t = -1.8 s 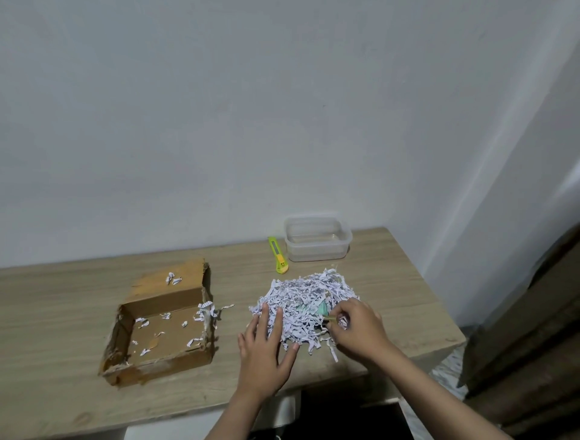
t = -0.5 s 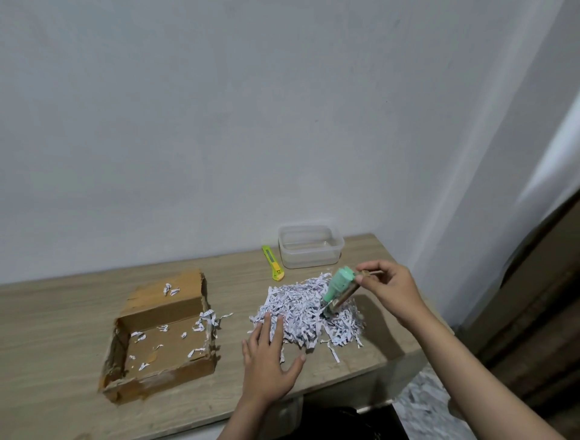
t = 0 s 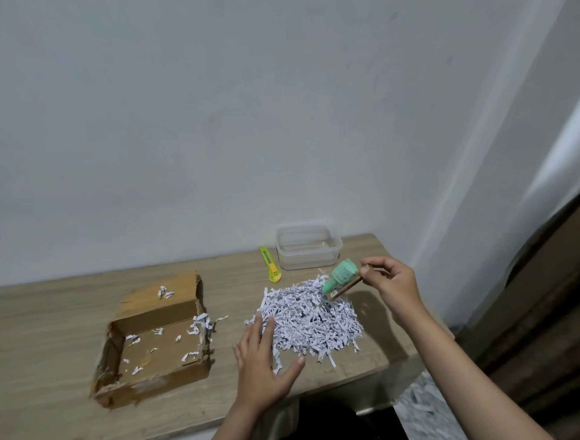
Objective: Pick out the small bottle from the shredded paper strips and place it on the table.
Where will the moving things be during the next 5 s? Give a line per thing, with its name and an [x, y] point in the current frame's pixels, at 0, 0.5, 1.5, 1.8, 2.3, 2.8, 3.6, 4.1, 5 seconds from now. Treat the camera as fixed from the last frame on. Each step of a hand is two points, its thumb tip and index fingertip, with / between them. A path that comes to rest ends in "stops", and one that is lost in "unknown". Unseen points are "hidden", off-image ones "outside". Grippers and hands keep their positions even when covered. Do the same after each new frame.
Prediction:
small green bottle attached to brown stick: [343, 278] [340, 289] [363, 260] [365, 269] stops
small green bottle attached to brown stick: hidden hidden hidden hidden hidden [288, 314] [288, 314] [288, 309] [300, 306]
pile of shredded white paper: [306, 318] [306, 318] [306, 318] [306, 318] [306, 318] [303, 317] [299, 324] stops
left hand: [302, 359]/[276, 316] [320, 304]/[330, 286] [286, 320]/[261, 298] [288, 328]/[265, 309] [285, 323]/[254, 301] [313, 334]/[294, 315] [285, 334]/[275, 312] [285, 332]/[273, 311] [286, 333]/[267, 309]
right hand: [361, 271]/[361, 263] [357, 278]/[356, 271] [375, 269]/[382, 265] [374, 276]/[380, 276] [366, 284]/[368, 278] [331, 314]/[319, 304] [292, 303]/[283, 307] [286, 312]/[279, 298] [297, 312]/[293, 295]

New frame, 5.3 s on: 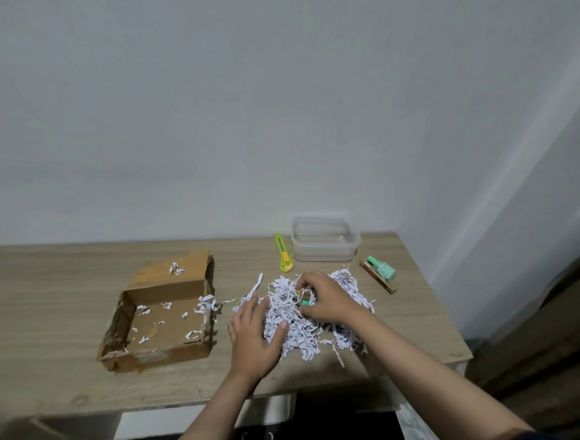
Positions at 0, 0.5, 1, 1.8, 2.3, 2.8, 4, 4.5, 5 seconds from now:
small green bottle attached to brown stick: [306, 301] [304, 304] [303, 302] [303, 314] [301, 309] [299, 300] [311, 279] [359, 262] [398, 264]
pile of shredded white paper: [300, 319] [300, 319] [303, 322] [306, 326] [306, 321] [311, 315] stops
left hand: [286, 321]/[272, 298] [296, 305]/[295, 298] [274, 292]/[273, 288] [302, 319]/[298, 308] [290, 303]/[291, 299] [287, 296]/[287, 290] [273, 282]/[281, 306] [282, 317]/[271, 302] [284, 318]/[266, 295]
right hand: [301, 308]/[297, 290] [302, 309]/[301, 290] [302, 307]/[298, 284] [306, 307]/[304, 304] [329, 294]/[318, 289] [295, 307]/[292, 287] [315, 284]/[318, 275] [363, 256]/[363, 246] [400, 255]/[402, 251]

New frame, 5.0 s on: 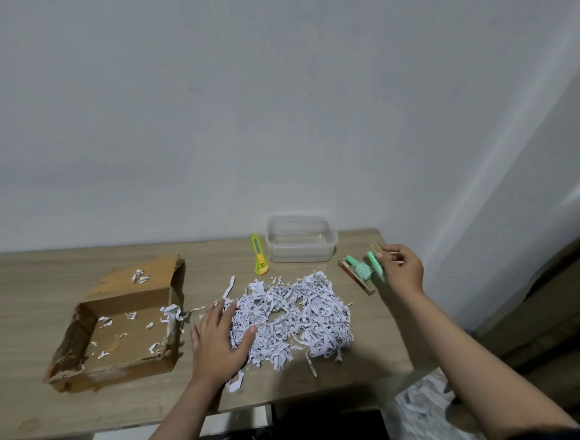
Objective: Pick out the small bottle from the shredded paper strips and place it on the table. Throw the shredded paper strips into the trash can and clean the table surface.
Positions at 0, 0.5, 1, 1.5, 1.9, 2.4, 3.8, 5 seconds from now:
small green bottle attached to brown stick: [376, 264] [377, 270] [383, 275] [388, 280] stops
pile of shredded white paper: [290, 316] [290, 316] [290, 316] [280, 315] [284, 312] [314, 310] outside outside
left hand: [253, 327]/[236, 301] [255, 327]/[239, 301] [251, 327]/[233, 301] [249, 319]/[239, 303] [266, 311]/[265, 292] [293, 319]/[294, 296] outside/[330, 433] [244, 359]/[241, 332]
right hand: [377, 254]/[379, 251] [386, 264]/[384, 266] [379, 281]/[386, 271] [297, 323]/[310, 300] [283, 319]/[289, 300] [315, 325]/[320, 306] outside [289, 360]/[311, 338]

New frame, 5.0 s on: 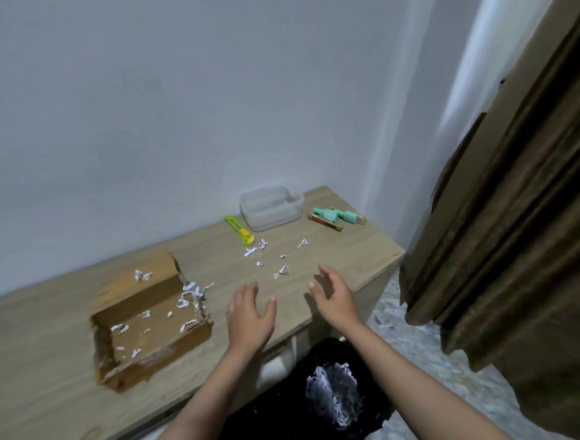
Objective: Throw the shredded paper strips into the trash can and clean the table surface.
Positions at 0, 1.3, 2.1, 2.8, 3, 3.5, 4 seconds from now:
small bunch of white paper scraps: [270, 256] [263, 267] [307, 295] [314, 310] [314, 309] [329, 315] [341, 337]
left hand: [274, 296]/[258, 285] [259, 301]/[238, 285] stops
right hand: [308, 284]/[316, 265] [256, 272]/[262, 269] [301, 295]/[304, 291] [338, 329]/[340, 322] [313, 314]/[318, 301] [323, 315]/[320, 313] [350, 339]/[342, 328]

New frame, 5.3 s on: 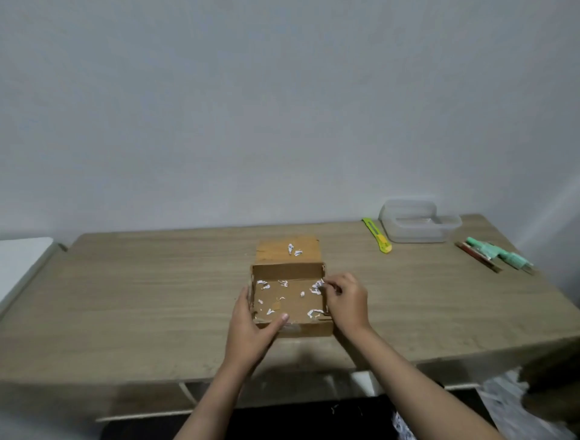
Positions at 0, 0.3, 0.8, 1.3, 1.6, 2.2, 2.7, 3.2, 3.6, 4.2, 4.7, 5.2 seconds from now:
small cardboard box with lid: [290, 295] [287, 297] [286, 297] [280, 296] [279, 296] [279, 296] [279, 297] [283, 295] [285, 300] [339, 316] [520, 399] [501, 434]
left hand: [288, 315]/[259, 285] [286, 314]/[256, 283] [275, 316]/[239, 288] [270, 316]/[233, 288] [270, 316]/[233, 288] [270, 316]/[236, 288] [271, 318]/[234, 288] [272, 320]/[232, 288] [260, 325]/[225, 295] [319, 335]/[313, 313] outside/[504, 400] outside/[484, 438]
right hand: [328, 286]/[324, 281] [308, 293]/[303, 280] [333, 292]/[335, 277] [323, 292]/[321, 287] [331, 297]/[326, 299] [318, 272]/[317, 278] [308, 266]/[301, 265] [311, 247]/[303, 253] [321, 264]/[316, 264] [370, 310]/[373, 286] outside outside/[568, 422]

